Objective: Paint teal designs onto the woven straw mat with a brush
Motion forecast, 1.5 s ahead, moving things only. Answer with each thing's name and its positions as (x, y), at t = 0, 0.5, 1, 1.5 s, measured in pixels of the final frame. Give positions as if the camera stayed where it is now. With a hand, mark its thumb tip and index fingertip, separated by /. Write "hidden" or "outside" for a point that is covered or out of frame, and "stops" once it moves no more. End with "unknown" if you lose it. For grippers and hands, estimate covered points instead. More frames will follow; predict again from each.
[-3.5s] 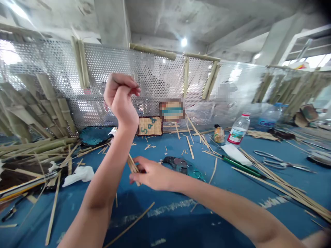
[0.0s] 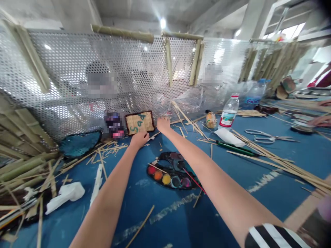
woven straw fan lettered "Sad": (140, 123) (153, 113) (172, 101) (120, 110)
right hand: (155, 126)/(156, 121) (170, 117)/(172, 118) (188, 125)/(187, 129) (182, 145)/(176, 151)

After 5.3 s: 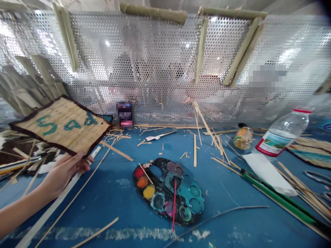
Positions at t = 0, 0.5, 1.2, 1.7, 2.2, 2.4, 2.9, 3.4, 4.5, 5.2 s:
woven straw fan lettered "Sad": (63, 125) (62, 126) (58, 126) (60, 126) (57, 126) (57, 127) (59, 127) (60, 128) (65, 125) (55, 124)
woven straw fan with teal stripe: hidden hidden (166, 70) (166, 97) (138, 116) (138, 116) (136, 118) (141, 117) (153, 96) (153, 96)
left hand: (86, 153)/(90, 158) (85, 154)/(89, 158) (81, 155)/(87, 161) (77, 156)/(86, 163) (75, 157)/(84, 163) (73, 158)/(83, 164) (75, 156)/(83, 164) (74, 155)/(81, 166) (80, 157)/(85, 164) (77, 159)/(81, 163)

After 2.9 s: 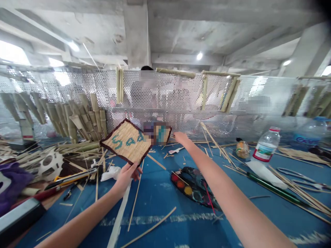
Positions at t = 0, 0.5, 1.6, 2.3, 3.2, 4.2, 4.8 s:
woven straw fan lettered "Sad": (127, 142) (127, 142) (129, 140) (128, 140) (121, 136) (157, 156) (157, 157)
woven straw fan with teal stripe: (162, 135) (168, 134) (176, 119) stops
red paintbrush: (209, 197) (209, 197) (209, 197) hidden (210, 171) (211, 173) (211, 174)
left hand: (140, 162)/(140, 169) (139, 161)/(139, 171) (140, 163)/(140, 169) (141, 164)/(140, 168) (134, 161)/(135, 164) (155, 183)/(154, 193) (154, 183)/(153, 188)
right hand: (173, 138)/(173, 136) (176, 130)/(176, 130) (186, 138)/(187, 138) (220, 210)/(215, 212) (211, 165)/(210, 167) (210, 169)/(210, 176) (210, 169)/(211, 176)

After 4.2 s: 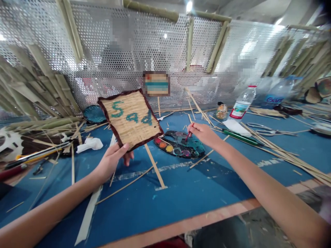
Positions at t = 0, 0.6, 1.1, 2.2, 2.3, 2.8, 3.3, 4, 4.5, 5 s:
woven straw fan lettered "Sad": (131, 119) (132, 121) (137, 125) (140, 127) (141, 127) (140, 127) (140, 127) (137, 125) (138, 127) (140, 128)
red paintbrush: (190, 132) (189, 134) (197, 129) (176, 138) (175, 141) (174, 142) (179, 136) (183, 134) (179, 135) (180, 131)
left hand: (131, 145)/(132, 154) (130, 146)/(131, 151) (141, 153)/(138, 166) (143, 154)/(139, 166) (143, 154)/(139, 166) (143, 154)/(138, 164) (142, 153)/(138, 165) (142, 154)/(137, 168) stops
right hand: (188, 128)/(188, 135) (188, 127)/(189, 134) (194, 125)/(195, 132) (180, 142)/(172, 139) (178, 143)/(169, 140) (177, 142)/(169, 140) (181, 139)/(174, 138) (184, 138)/(177, 136) (183, 135)/(176, 134) (182, 133)/(176, 133)

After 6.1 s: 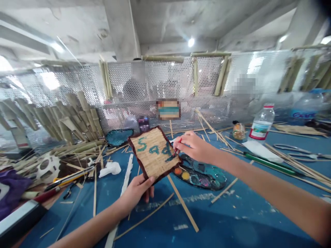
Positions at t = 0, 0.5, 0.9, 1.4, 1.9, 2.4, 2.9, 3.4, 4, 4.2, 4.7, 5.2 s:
red paintbrush: (177, 149) (177, 151) (174, 153) (177, 152) (178, 149) (179, 147) (175, 148) (199, 156) (192, 162) (194, 166) (196, 142) (176, 160)
right hand: (176, 146)/(176, 154) (174, 148)/(174, 156) (174, 149)/(172, 155) (177, 149)/(176, 155) (178, 148)/(176, 153) (177, 148)/(174, 153) (179, 145)/(174, 150) (195, 152)/(200, 157) (190, 163)/(194, 169) (190, 165)/(195, 170) (191, 140)/(193, 147) (180, 157)/(174, 158)

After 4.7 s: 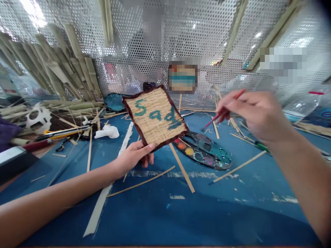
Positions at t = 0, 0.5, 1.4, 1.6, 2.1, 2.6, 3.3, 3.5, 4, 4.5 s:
red paintbrush: (222, 110) (188, 130) (183, 128) (233, 103) (213, 141) (227, 136) (203, 114) (191, 117) (196, 119) (191, 123)
right hand: (217, 107)/(214, 118) (193, 126)/(186, 128) (196, 128)/(189, 128) (233, 112)/(223, 113) (220, 141)/(215, 139) (226, 130)/(224, 137) (209, 108)/(198, 115) (197, 111)/(190, 117) (198, 119)/(190, 122) (198, 119)/(190, 123)

